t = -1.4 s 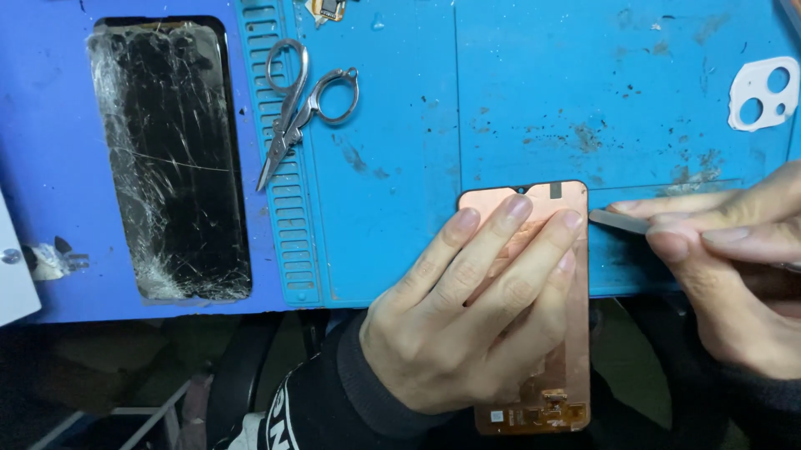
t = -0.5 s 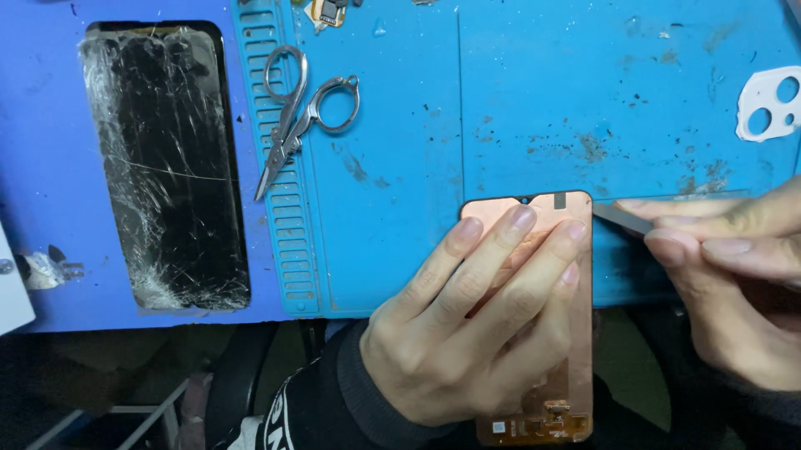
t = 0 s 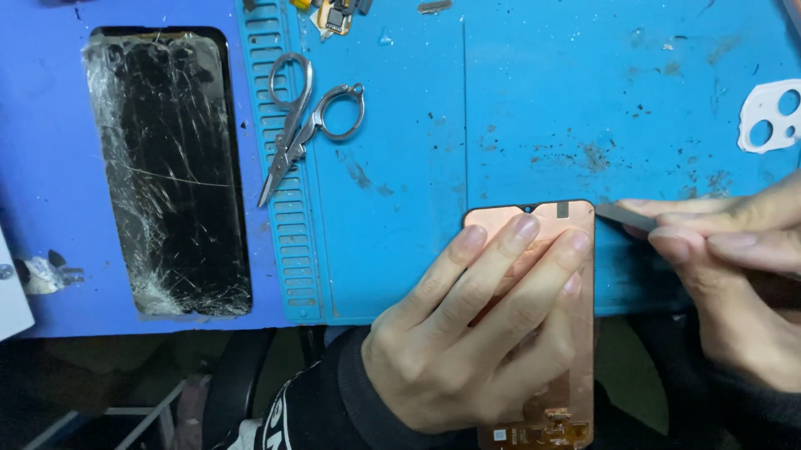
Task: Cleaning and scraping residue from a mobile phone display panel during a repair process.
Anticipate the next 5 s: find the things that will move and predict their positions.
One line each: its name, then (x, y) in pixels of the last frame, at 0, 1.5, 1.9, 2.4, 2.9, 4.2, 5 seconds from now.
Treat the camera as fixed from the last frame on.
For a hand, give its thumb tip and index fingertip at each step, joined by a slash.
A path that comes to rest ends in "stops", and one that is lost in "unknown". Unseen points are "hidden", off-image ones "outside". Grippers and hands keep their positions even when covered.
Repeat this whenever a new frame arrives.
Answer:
flat metal scraper blade tool: (657, 226) (664, 229) (653, 217) (660, 222) (659, 222) (664, 233) (673, 220)
left hand: (554, 290)/(568, 275) (551, 298)/(561, 293) (552, 307)/(559, 296) (555, 309)/(557, 303) (553, 307)/(558, 299) (558, 302)/(566, 288) (537, 342)/(563, 295)
right hand: (671, 232)/(664, 249) (675, 226)/(640, 217) (683, 225)/(647, 217) (683, 227)/(637, 215) (682, 227)/(657, 236) (683, 231)/(665, 245) (685, 226)/(670, 231)

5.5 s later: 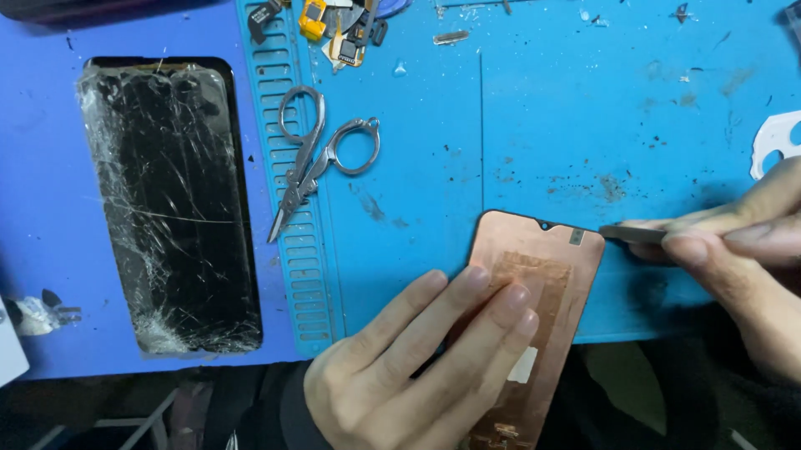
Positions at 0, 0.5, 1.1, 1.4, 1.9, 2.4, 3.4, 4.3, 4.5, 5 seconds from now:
flat metal scraper blade tool: (663, 238) (664, 245) (658, 231) (644, 228) (661, 231) (681, 219) (661, 232) (634, 220) (654, 223) (638, 219)
left hand: (489, 366)/(526, 319) (511, 342)/(504, 337) (506, 331)/(504, 330) (507, 336)/(502, 329) (512, 336)/(508, 329) (513, 333)/(507, 329) (507, 338)/(499, 333) (511, 330)/(495, 340) (511, 333)/(495, 342) (511, 338)/(490, 349)
right hand: (673, 228)/(653, 237) (686, 245)/(662, 250) (661, 229)/(647, 233) (669, 230)/(652, 237) (671, 224)/(681, 228) (700, 209)/(670, 230) (659, 226)/(647, 239) (657, 217)/(640, 229) (658, 223)/(647, 225) (646, 214)/(649, 226)

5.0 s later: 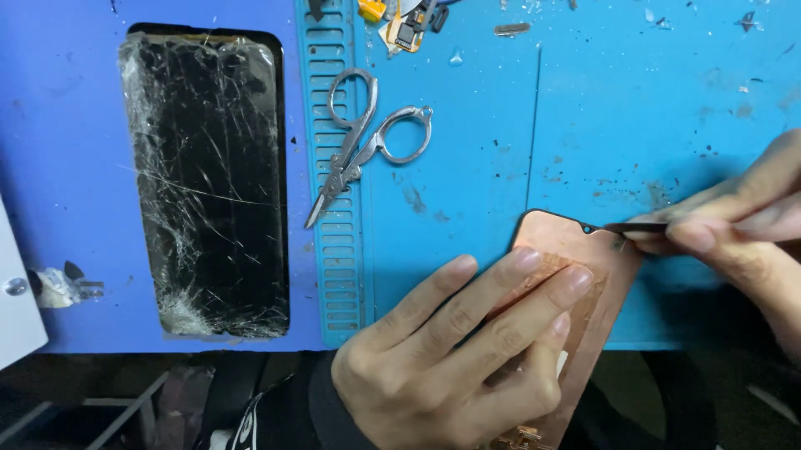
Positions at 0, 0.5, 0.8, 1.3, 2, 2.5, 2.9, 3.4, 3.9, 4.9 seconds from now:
flat metal scraper blade tool: (668, 228) (699, 201) (705, 207) (666, 216) (664, 224) (664, 222) (661, 220) (655, 220) (654, 220) (659, 224)
left hand: (546, 340)/(524, 350) (543, 337)/(523, 348) (543, 333)/(525, 345) (547, 340)/(525, 347) (547, 334)/(518, 348) (546, 334)/(520, 349) (547, 334)/(518, 349) (543, 325)/(519, 349) (542, 334)/(519, 349) (530, 330)/(517, 350)
right hand: (678, 222)/(680, 234) (690, 208)/(674, 224) (737, 204)/(731, 204) (702, 205)/(688, 201) (691, 210)/(673, 209) (708, 207)/(695, 215) (708, 211)/(695, 216) (695, 209)/(688, 221) (694, 213)/(679, 217) (694, 221)/(682, 224)

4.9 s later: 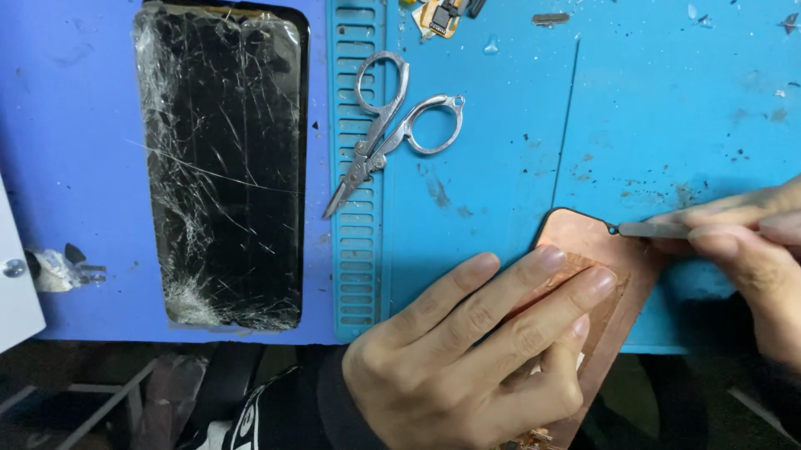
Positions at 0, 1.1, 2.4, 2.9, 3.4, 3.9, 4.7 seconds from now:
flat metal scraper blade tool: (681, 231) (665, 217) (665, 221) (670, 231) (665, 222) (663, 221) (642, 218)
right hand: (718, 230)/(704, 232) (708, 230)/(674, 221) (699, 229)/(660, 223) (704, 233)/(664, 226) (682, 228)/(644, 213) (703, 230)/(663, 217) (676, 214)/(666, 224)

